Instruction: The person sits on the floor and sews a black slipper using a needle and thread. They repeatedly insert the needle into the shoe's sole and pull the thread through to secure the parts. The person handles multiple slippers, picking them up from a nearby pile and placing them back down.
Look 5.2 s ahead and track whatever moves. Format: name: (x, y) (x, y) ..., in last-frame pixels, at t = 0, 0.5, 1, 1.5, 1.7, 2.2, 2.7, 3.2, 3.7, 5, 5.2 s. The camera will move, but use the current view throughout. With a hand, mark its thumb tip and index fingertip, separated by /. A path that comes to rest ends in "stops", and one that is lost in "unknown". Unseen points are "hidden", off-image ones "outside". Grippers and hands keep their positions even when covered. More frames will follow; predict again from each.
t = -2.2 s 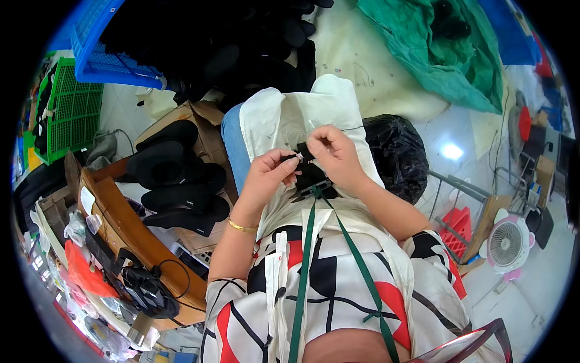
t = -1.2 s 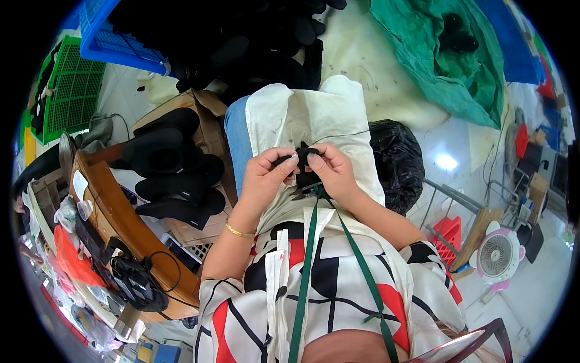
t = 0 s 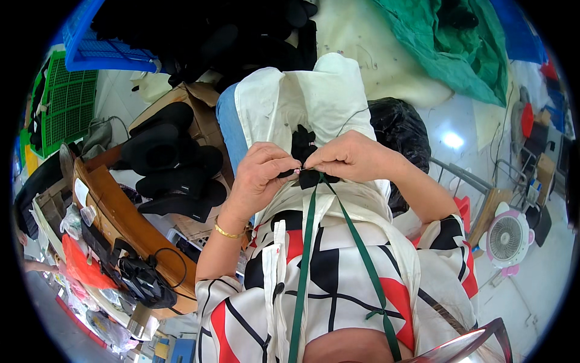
black slipper: (186, 203) (186, 203) (186, 203) (186, 203) (186, 203) (186, 203) (186, 203) (178, 214) (258, 159) stops
small black bow with a gem: (300, 171) (301, 177) (302, 179) (296, 175) (299, 173) (277, 155) (284, 155) (277, 158) (285, 140) hidden hidden
needle with black thread: (304, 169) (305, 174) (305, 175) (354, 128) (374, 109) (417, 68) (288, 138) (285, 142) (296, 129) (271, 155) (272, 157)
left hand: (293, 177)/(298, 164) (295, 181)/(300, 169) (298, 185)/(300, 174) (297, 182)/(299, 172) (300, 179)/(300, 171) (275, 159)/(274, 155) (210, 166)/(207, 161) (153, 201)/(156, 196) (277, 174)/(257, 175) (261, 159)/(261, 153) (263, 161)/(263, 155)
right hand: (323, 169)/(312, 166) (319, 173)/(308, 173) (311, 175)/(303, 167) (310, 172)/(308, 165) (302, 189)/(309, 185) (430, 64)/(433, 59) (297, 146)/(293, 139) (291, 150)/(290, 146) (301, 137)/(295, 134) (281, 157)/(281, 157) (279, 159)/(281, 159)

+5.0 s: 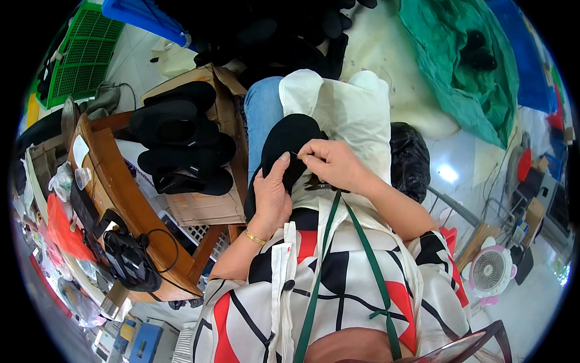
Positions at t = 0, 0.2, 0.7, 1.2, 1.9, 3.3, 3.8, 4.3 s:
black slipper: (279, 159) (279, 159) (279, 159) (277, 160) (278, 167) (323, 135) stops
needle with black thread: (295, 154) (297, 156) (296, 156) (295, 156) (327, 124) (435, 132) (340, 153) (334, 165)
left hand: (286, 156)/(286, 150) (288, 158)/(287, 153) (285, 156)/(282, 154) (285, 156)/(286, 153) (313, 169)/(309, 173) (330, 164)/(324, 159) (324, 156)/(327, 160) (322, 155)/(325, 158)
right hand: (306, 158)/(304, 157) (303, 159)/(304, 160) (305, 162)/(303, 159) (301, 159)/(303, 155) (323, 130)/(324, 129) (435, 135)/(435, 132) (344, 163)/(343, 157) (343, 173)/(339, 167)

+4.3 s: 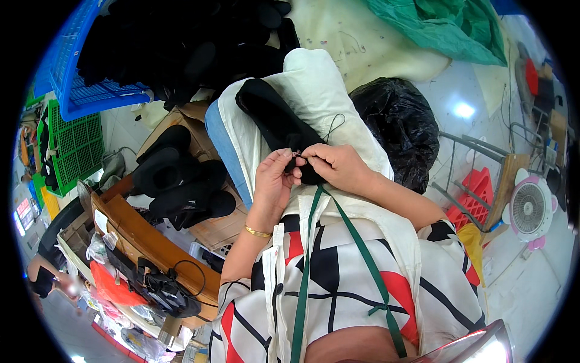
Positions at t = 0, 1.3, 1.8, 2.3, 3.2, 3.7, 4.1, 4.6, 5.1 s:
black slipper: (282, 127) (280, 125) (279, 123) (279, 123) (279, 124) (274, 136) (266, 134) (274, 134) (275, 132)
small black bow with a gem: (297, 154) (309, 158) (310, 157) (310, 155) (305, 148) (286, 158) (287, 168) (289, 181) (292, 179)
needle with black thread: (301, 155) hidden hidden hidden hidden hidden hidden (383, 108) (417, 84)
left hand: (287, 151)/(292, 152) (302, 158)/(303, 154) (301, 158)/(302, 152) (305, 158)/(303, 154) (297, 155)/(296, 151) (295, 162)/(294, 155) (291, 174)/(289, 166) (284, 186)/(281, 179) (286, 184)/(285, 176)
right hand: (313, 160)/(307, 155) (313, 160)/(314, 159) (316, 161)/(312, 158) (313, 160)/(310, 153) (303, 138)/(306, 140) (295, 155)/(297, 154) (285, 148)/(287, 153) (397, 92)/(389, 100) (419, 86)/(413, 83)

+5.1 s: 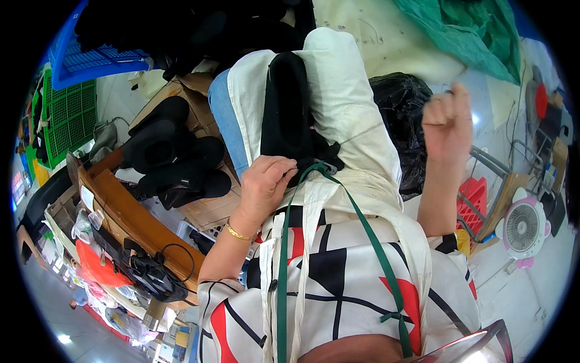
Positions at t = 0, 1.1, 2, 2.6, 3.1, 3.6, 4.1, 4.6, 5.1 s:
needle with black thread: (451, 91) (298, 158) (286, 158) (377, 58) (297, 157) (299, 162) (297, 158) (296, 149) (295, 139)
right hand: (453, 93)/(447, 88) (312, 162)/(306, 157) (290, 155)/(292, 152) (385, 57)/(379, 61) (309, 160)/(306, 155) (312, 166)/(307, 162) (303, 167)/(308, 161) (302, 158)/(304, 152) (293, 154)/(294, 152)

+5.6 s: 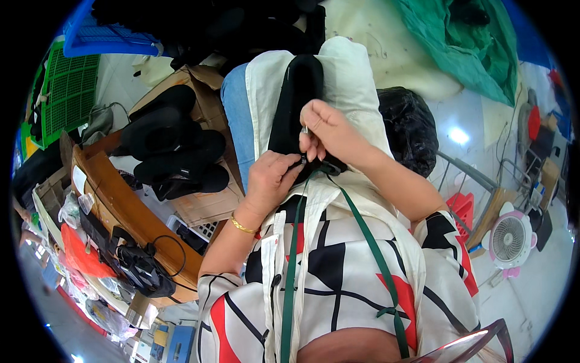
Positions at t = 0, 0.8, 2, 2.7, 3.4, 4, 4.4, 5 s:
black slipper: (295, 109) (298, 113) (256, 95) (268, 131) stops
small black bow with a gem: (304, 160) (302, 161) (247, 124) (247, 123) (247, 122) (246, 119) (243, 118) (241, 121)
needle with black thread: (306, 125) (386, 33) (416, 50) (324, 73) (249, 113) (265, 122) (271, 63) (302, 76)
left hand: (299, 168)/(298, 159) (295, 162)/(295, 157) (214, 130)/(203, 117) (238, 120)/(230, 129) (250, 130)/(240, 126) (240, 120)/(243, 125) (236, 119)/(239, 125) (234, 124)/(232, 124)
right hand: (305, 109)/(304, 123) (409, 33)/(394, 40) (444, 54)/(430, 41) (330, 78)/(327, 69) (262, 120)/(252, 111) (269, 122)/(283, 114) (268, 56)/(268, 74) (301, 73)/(301, 89)

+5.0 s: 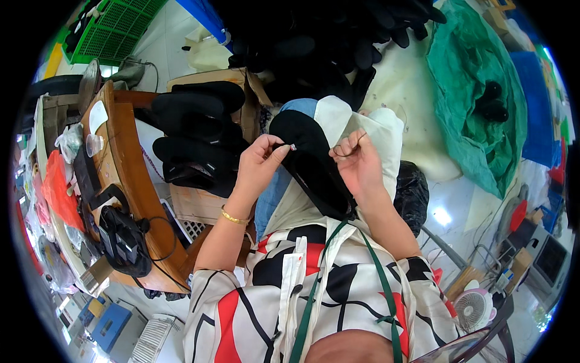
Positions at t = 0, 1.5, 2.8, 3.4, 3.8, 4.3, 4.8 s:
small black bow with a gem: (293, 147) (286, 150) (289, 149) (276, 150) (283, 141) (289, 145) hidden
needle with black thread: (361, 134) (294, 150) (297, 149) (352, 131) (387, 120) (426, 110) (322, 115)
left hand: (285, 147)/(282, 146) (283, 143)/(283, 145) (287, 141)/(283, 149) (281, 146)/(284, 150) (285, 139)/(289, 144) (286, 137)/(289, 142) (287, 146)/(290, 136)
right hand: (360, 132)/(355, 144) (305, 158)/(304, 155) (307, 155)/(307, 153) (296, 146)/(298, 142) (299, 120)/(299, 125) (414, 104)/(416, 103) (319, 129)/(322, 127)

